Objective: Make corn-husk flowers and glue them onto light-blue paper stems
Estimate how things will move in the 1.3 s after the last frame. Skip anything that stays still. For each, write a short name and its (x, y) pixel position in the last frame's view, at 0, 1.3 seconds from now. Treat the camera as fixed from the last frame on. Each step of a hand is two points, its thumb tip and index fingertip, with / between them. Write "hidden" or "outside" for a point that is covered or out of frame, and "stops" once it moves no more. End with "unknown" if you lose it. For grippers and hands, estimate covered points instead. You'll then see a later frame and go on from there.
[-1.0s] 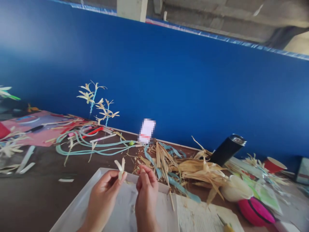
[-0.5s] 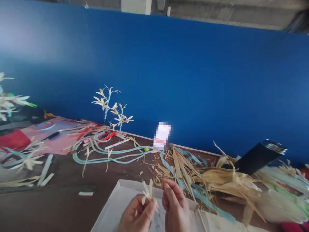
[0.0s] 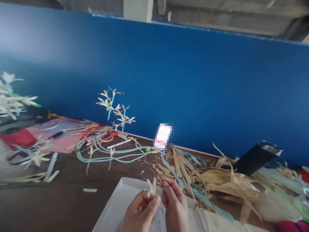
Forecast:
left hand: (159, 195)/(155, 206) (158, 193)/(157, 197)

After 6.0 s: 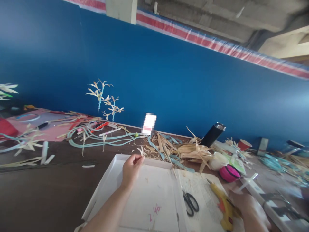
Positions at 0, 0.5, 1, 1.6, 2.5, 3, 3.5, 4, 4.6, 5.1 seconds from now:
small corn-husk flower: (141, 152) (143, 152) (142, 151) (141, 151) (138, 151) (141, 152) (132, 152) (124, 159) (125, 157) (124, 156)
long translucent glue stick: hidden hidden (255, 163) (206, 146) (171, 132) (158, 131) (157, 132) (158, 133) stops
left hand: (143, 157)/(142, 159) (145, 157)/(143, 159) (144, 157)/(143, 159) (143, 156)/(142, 158) (142, 156)/(142, 158) (143, 157)/(142, 160) (133, 156)/(132, 158) (124, 165)/(124, 165) (121, 163)/(122, 165) (121, 162)/(122, 163)

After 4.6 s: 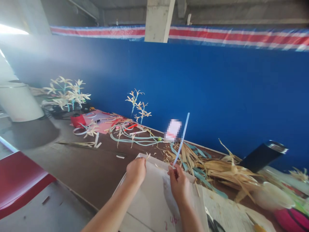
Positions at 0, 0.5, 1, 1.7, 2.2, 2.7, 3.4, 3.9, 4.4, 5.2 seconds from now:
long translucent glue stick: (182, 140) (182, 142) (182, 141) (182, 142) (182, 141) (182, 142) (185, 139) (188, 140) (202, 154) (197, 154)
left hand: (144, 161)/(144, 163) (144, 160)/(145, 161) (144, 160)/(146, 155) (141, 159)/(146, 153) (142, 161)/(143, 146) (143, 157)/(140, 144) (172, 164)/(174, 161) (173, 161)/(174, 163) (170, 163)/(172, 162) (171, 166)/(171, 165)
right hand: (171, 168)/(171, 166) (171, 168)/(170, 166) (171, 168)/(170, 166) (171, 167)/(171, 165) (172, 168)/(171, 165) (172, 167)/(171, 165) (171, 169)/(168, 168) (171, 169)/(168, 166) (178, 167)/(177, 163) outside

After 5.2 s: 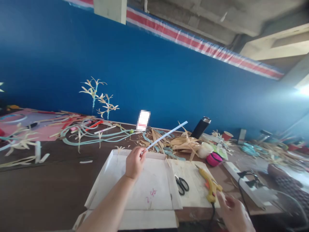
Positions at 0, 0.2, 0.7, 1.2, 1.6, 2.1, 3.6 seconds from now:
long translucent glue stick: (165, 135) (168, 139) (168, 139) (165, 136) (164, 133) (157, 127) (101, 184)
yellow hot glue gun: (209, 181) (209, 181) (210, 182) (220, 171) (207, 160) (173, 138) (152, 143)
left hand: (146, 152)/(146, 151) (146, 153)/(146, 152) (148, 154)/(147, 153) (147, 153)/(146, 152) (147, 153)/(146, 152) (142, 149)/(143, 149) (146, 152)/(148, 145)
right hand: (217, 192)/(221, 198) (211, 190)/(214, 198) (209, 187)/(211, 197) (215, 180)/(217, 183) (200, 171)/(199, 168) (166, 146)/(168, 149) (151, 149)/(152, 146)

